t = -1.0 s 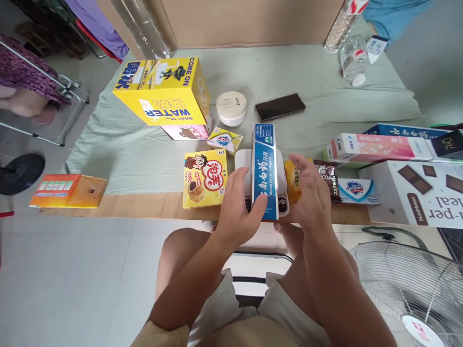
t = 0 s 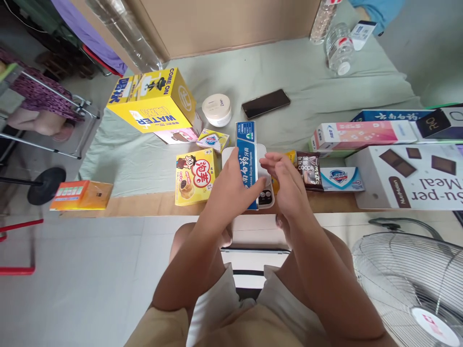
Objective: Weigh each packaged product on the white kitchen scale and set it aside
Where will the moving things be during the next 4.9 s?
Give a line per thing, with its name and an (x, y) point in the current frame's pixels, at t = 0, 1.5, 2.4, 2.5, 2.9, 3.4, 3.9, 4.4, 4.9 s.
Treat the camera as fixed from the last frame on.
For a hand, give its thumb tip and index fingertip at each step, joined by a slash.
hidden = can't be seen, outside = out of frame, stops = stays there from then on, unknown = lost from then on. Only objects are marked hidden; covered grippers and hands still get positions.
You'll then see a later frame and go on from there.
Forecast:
blue toothpaste box: (247, 164) (322, 117) (333, 115) (333, 115) (309, 123) stops
yellow cream puff snack box: (195, 176) (195, 176) (195, 176) (195, 176) (195, 176) (195, 176) (202, 181) (182, 176) (243, 167)
left hand: (261, 178)/(242, 148) (327, 118)/(327, 117) (350, 111)/(362, 114) (353, 112)/(362, 116) (333, 122)/(333, 121) (301, 128)/(304, 133) (179, 172)/(179, 168) (138, 178)/(156, 163) (218, 158)/(218, 149)
right hand: (277, 160)/(263, 159) (363, 148)/(338, 144) (393, 142)/(362, 138) (397, 142)/(366, 138) (389, 141)/(364, 139) (332, 147)/(318, 148) (201, 185)/(202, 178) (188, 188)/(189, 187) (258, 177)/(255, 174)

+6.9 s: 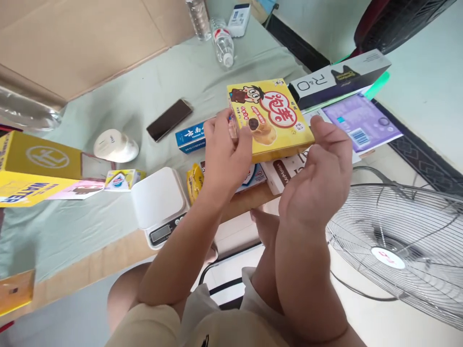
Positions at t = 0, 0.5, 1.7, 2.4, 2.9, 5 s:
yellow cream puff snack box: (269, 118) (280, 134) (280, 121) stops
yellow Safeguard soap box: (121, 180) (121, 180) (121, 180) (104, 189) (123, 218) (231, 174)
left hand: (252, 125)/(239, 111) (258, 148)/(242, 129) (108, 207)/(104, 204) (90, 213)/(100, 196) (101, 242)/(121, 231) (226, 189)/(218, 166)
right hand: (309, 151)/(313, 130) (330, 154)/(339, 142) (141, 217)/(132, 208) (98, 207)/(109, 188) (121, 217)/(133, 219) unknown

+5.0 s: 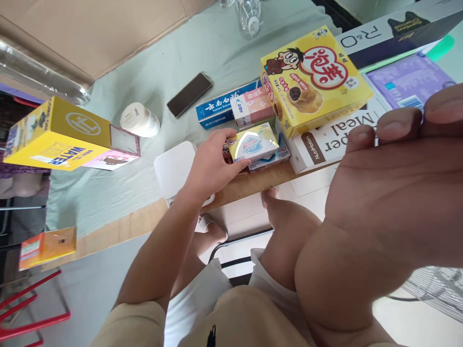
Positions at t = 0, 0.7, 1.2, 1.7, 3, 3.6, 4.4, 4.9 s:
yellow Safeguard soap box: (252, 145) (268, 146) (262, 154) stops
large yellow WATER box: (59, 135) (59, 135) (59, 135) (59, 135) (148, 174) (131, 176) (157, 78) (281, 8)
left hand: (246, 161)/(239, 136) (261, 164)/(255, 134) (135, 164)/(142, 159) (59, 192)/(63, 185) (91, 194)/(126, 199) (120, 221)/(101, 176) (150, 136)/(97, 81) (265, 35)/outside

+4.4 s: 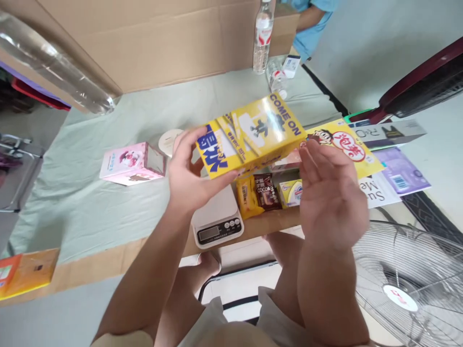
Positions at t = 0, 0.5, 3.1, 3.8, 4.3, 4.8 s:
large yellow WATER box: (250, 135) (315, 96) (322, 108) stops
pink cartoon carton: (132, 164) (132, 164) (132, 164) (132, 164) (125, 175) (204, 200)
left hand: (236, 176)/(209, 131) (301, 109)/(297, 79) (164, 173)/(165, 166) (91, 191)/(99, 180) (55, 210)/(89, 191) (149, 222)/(169, 211)
right hand: (343, 174)/(324, 151) (366, 150)/(383, 124) unknown

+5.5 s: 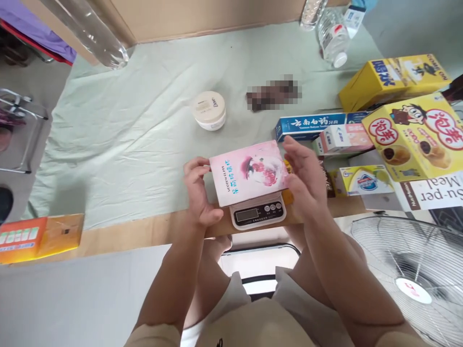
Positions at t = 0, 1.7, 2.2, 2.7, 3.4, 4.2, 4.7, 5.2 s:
yellow cream puff snack box: (418, 136) (418, 136) (400, 124) (420, 128) (415, 138) stops
pink cartoon carton: (250, 173) outside outside outside stops
orange soap pack: (39, 238) (39, 238) (39, 238) (39, 238) (39, 238) (13, 259) (36, 212) (266, 182)
left hand: (219, 207)/(203, 168) outside (446, 152)/(435, 130) (460, 146)/(457, 132) (130, 231)/(126, 243) (10, 284)/(16, 272) (10, 272)/(64, 211) (245, 211)/(249, 175)
right hand: (284, 175)/(281, 148) outside unknown

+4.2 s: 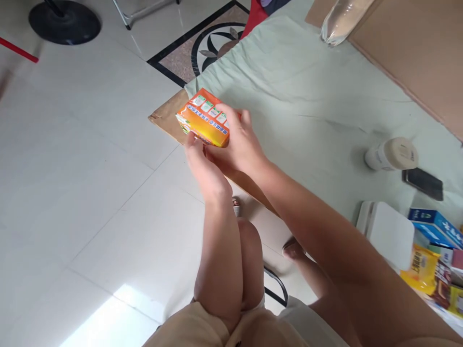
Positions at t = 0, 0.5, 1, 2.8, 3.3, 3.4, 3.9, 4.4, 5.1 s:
orange soap pack: (205, 118) outside outside outside outside outside outside outside outside
left hand: (197, 137)/(209, 132) (368, 170)/(358, 143) outside/(444, 235) (420, 263)/outside outside outside (455, 219)/outside outside (382, 159)/(396, 129)
right hand: (210, 147)/(213, 107) (360, 176)/(417, 149) (431, 254)/outside outside outside outside outside outside outside

